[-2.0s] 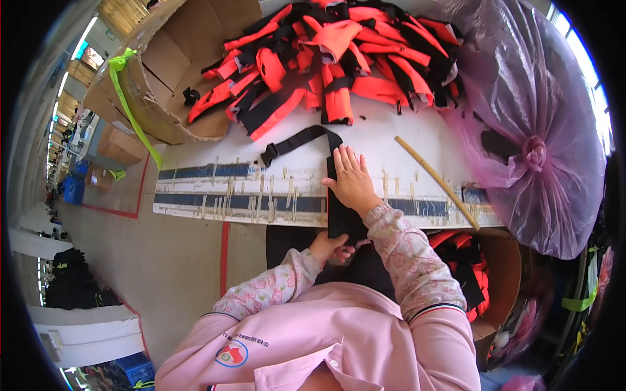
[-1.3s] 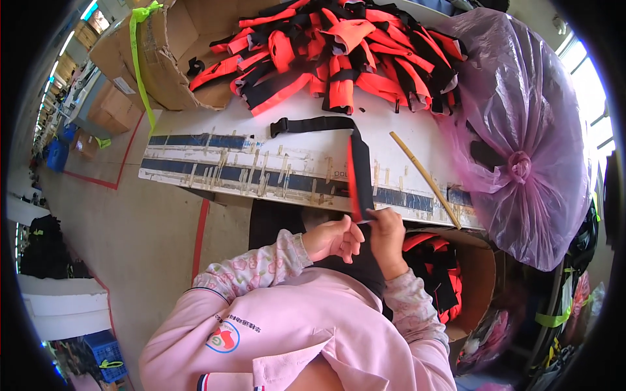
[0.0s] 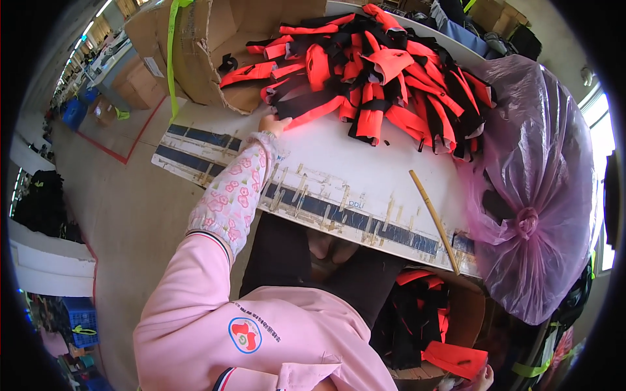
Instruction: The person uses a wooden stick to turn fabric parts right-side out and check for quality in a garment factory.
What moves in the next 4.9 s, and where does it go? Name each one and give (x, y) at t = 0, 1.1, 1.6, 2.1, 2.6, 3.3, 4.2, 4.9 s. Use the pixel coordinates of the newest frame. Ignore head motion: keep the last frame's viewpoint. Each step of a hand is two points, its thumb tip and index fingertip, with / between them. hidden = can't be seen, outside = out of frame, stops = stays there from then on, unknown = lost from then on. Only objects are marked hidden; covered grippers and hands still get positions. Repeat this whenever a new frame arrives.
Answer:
orange and black fabric sleeve with strap: (455, 359) (429, 348) stops
orange and black fabric sleeve with strap: (308, 108) (368, 216) (364, 212) (364, 214) (355, 206) (360, 212) (367, 214) (367, 215)
wooden stick: (435, 220) (435, 220) (435, 220) (435, 220) (435, 220) (435, 220) (437, 240) (384, 296)
left hand: (291, 118)/(284, 117) (324, 245)/(320, 240) (345, 238)/(348, 241) (350, 246)/(357, 245) (349, 239)/(356, 238) (348, 249)/(357, 242) (359, 248)/(369, 249) (358, 245)/(367, 247)
right hand: (486, 364)/(490, 363) (369, 262)/(367, 236) (366, 253)/(368, 231) (366, 256)/(368, 233) (363, 248)/(363, 227) (343, 217)/(360, 188) (442, 293)/(443, 289) (399, 336)/(393, 339)

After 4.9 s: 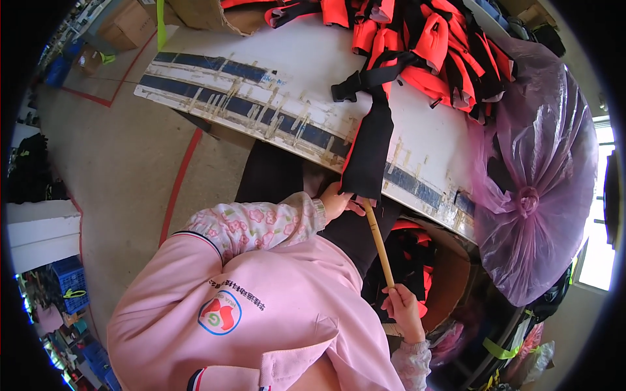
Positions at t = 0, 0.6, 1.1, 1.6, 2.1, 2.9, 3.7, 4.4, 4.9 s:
orange and black fabric sleeve with strap: (369, 153) (362, 150) (362, 145) (371, 152) (341, 101) (346, 141) (350, 140) (367, 129) (378, 141)
wooden stick: (379, 244) (367, 202) (371, 214) (359, 199) (379, 191) (450, 171) stops
dark grey foam pad: hidden hidden hidden hidden (508, 177) (495, 173) (413, 163) (436, 214) (374, 191)
left hand: (357, 186)/(366, 188) (360, 194)/(365, 199) (363, 185)/(367, 190) (361, 188)/(366, 195) (335, 132)/(343, 138) (339, 184)/(345, 192) (344, 182)/(351, 185) (365, 169)/(372, 175) (379, 182)/(386, 179)
right hand: (393, 290)/(386, 293) (370, 212)/(362, 223) (372, 254)/(361, 263) (358, 207)/(348, 212) (402, 244)/(404, 244) (501, 183)/(507, 175) (431, 163)/(447, 153) (472, 250)/(473, 232) (382, 201)/(383, 186)

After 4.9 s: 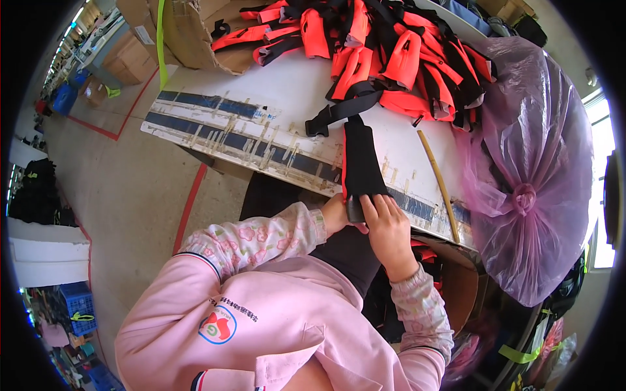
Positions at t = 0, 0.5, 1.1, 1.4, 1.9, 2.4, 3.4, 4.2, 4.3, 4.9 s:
orange and black fabric sleeve with strap: (362, 162) (354, 171) (348, 167) (357, 169) (358, 170) (352, 169) (347, 165) (338, 172) (345, 184) (424, 314)
left hand: (367, 201)/(375, 198) (349, 227)/(354, 213) (350, 223)/(349, 230) (358, 213)/(365, 219) (355, 215)/(362, 210) (348, 210)/(352, 213) (330, 195)/(336, 204) (331, 213)/(333, 217) (334, 231)/(336, 234) (346, 132)/(348, 109)
right hand: (370, 218)/(369, 204) (348, 223)/(347, 211) (336, 197)/(335, 188) (345, 206)/(344, 200) (345, 209)/(346, 209) (338, 214)/(337, 210) (336, 215)/(338, 193) (336, 149)/(362, 132) (347, 170)/(373, 152) (424, 313)/(425, 291)

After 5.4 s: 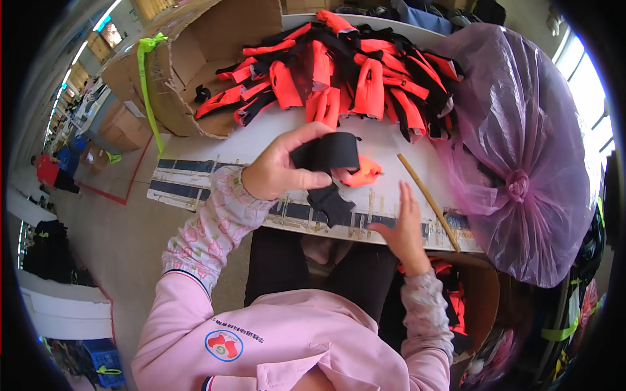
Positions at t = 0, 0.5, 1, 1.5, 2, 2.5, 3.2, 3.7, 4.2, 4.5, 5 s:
orange and black fabric sleeve with strap: (358, 172) (318, 205) (313, 193) (308, 188) (305, 191) (308, 190) (309, 195) (306, 196) stops
left hand: (323, 186)/(341, 141) (287, 82)/(305, 96) (319, 235)/(317, 207) (307, 219)/(313, 218) (296, 219)/(302, 216) (299, 216)/(302, 212) (304, 226)/(308, 227) (300, 234)/(308, 241) (305, 233)/(315, 238) stops
right hand: (381, 224)/(404, 184) (329, 196)/(323, 190) (323, 184)/(314, 186) (318, 220)/(320, 192) (326, 220)/(316, 208) (323, 222)/(322, 208) (321, 236)/(322, 217) (318, 241)/(318, 224) (293, 213)/(301, 186) (284, 213)/(298, 183) (281, 213)/(292, 185)

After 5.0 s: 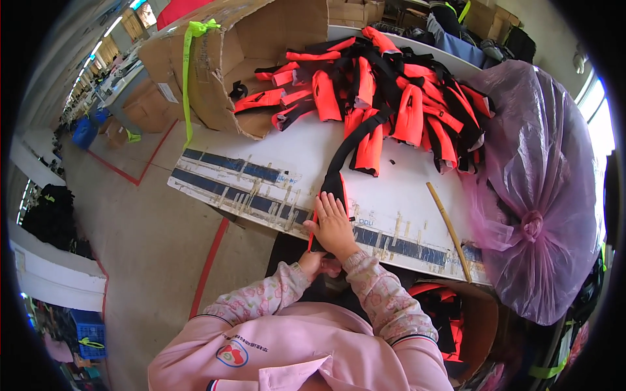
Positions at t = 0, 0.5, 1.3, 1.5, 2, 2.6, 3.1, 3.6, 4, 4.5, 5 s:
orange and black fabric sleeve with strap: (331, 207) (332, 223) (330, 219) (325, 217) (330, 219) (336, 224) (330, 224) (340, 222) (354, 225) (350, 223) (303, 177)
wooden stick: (451, 231) (451, 231) (445, 224) (449, 227) (396, 272) (364, 282) (341, 267) (362, 283) (357, 270) (358, 269) (392, 246)
left hand: (329, 246)/(339, 251) (338, 254)/(343, 251) (335, 248)/(343, 253) (334, 247)/(342, 249) (339, 250)/(345, 252) (342, 254)/(349, 259) (343, 262)/(349, 263) (349, 254)/(357, 255) (353, 258)/(360, 261) (354, 256)/(360, 258) (309, 204)/(320, 206)

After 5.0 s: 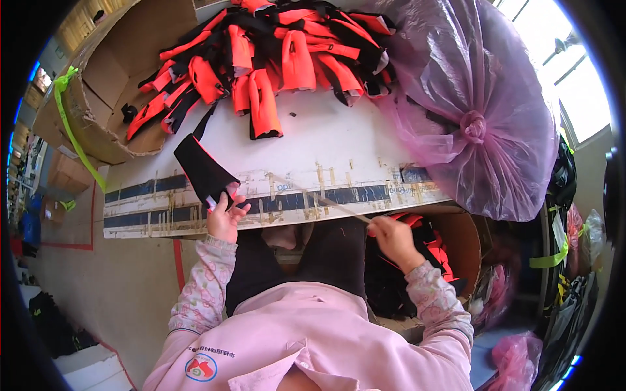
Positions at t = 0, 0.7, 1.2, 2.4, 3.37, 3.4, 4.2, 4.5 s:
orange and black fabric sleeve with strap: (205, 171) (243, 178) (243, 179) (246, 178) (254, 177) (254, 178) (265, 192) (260, 191)
wooden stick: (323, 199) (371, 175) stops
dark grey foam pad: hidden hidden hidden (323, 182) (262, 228) (262, 228) (272, 240) hidden
left hand: (223, 194)/(235, 191) (256, 210)/(267, 210) (257, 211)/(265, 209) (261, 206)/(273, 204) (269, 211)/(276, 202) (271, 213)/(277, 203) (286, 230)/(283, 218) (288, 232)/(292, 234)
right hand: (373, 228)/(376, 224) (452, 155)/(451, 156) (451, 150)/(452, 149) (335, 217)/(319, 189) (294, 231)/(271, 217) (290, 231)/(269, 217) (280, 239)/(278, 229) (286, 244)/(287, 241)

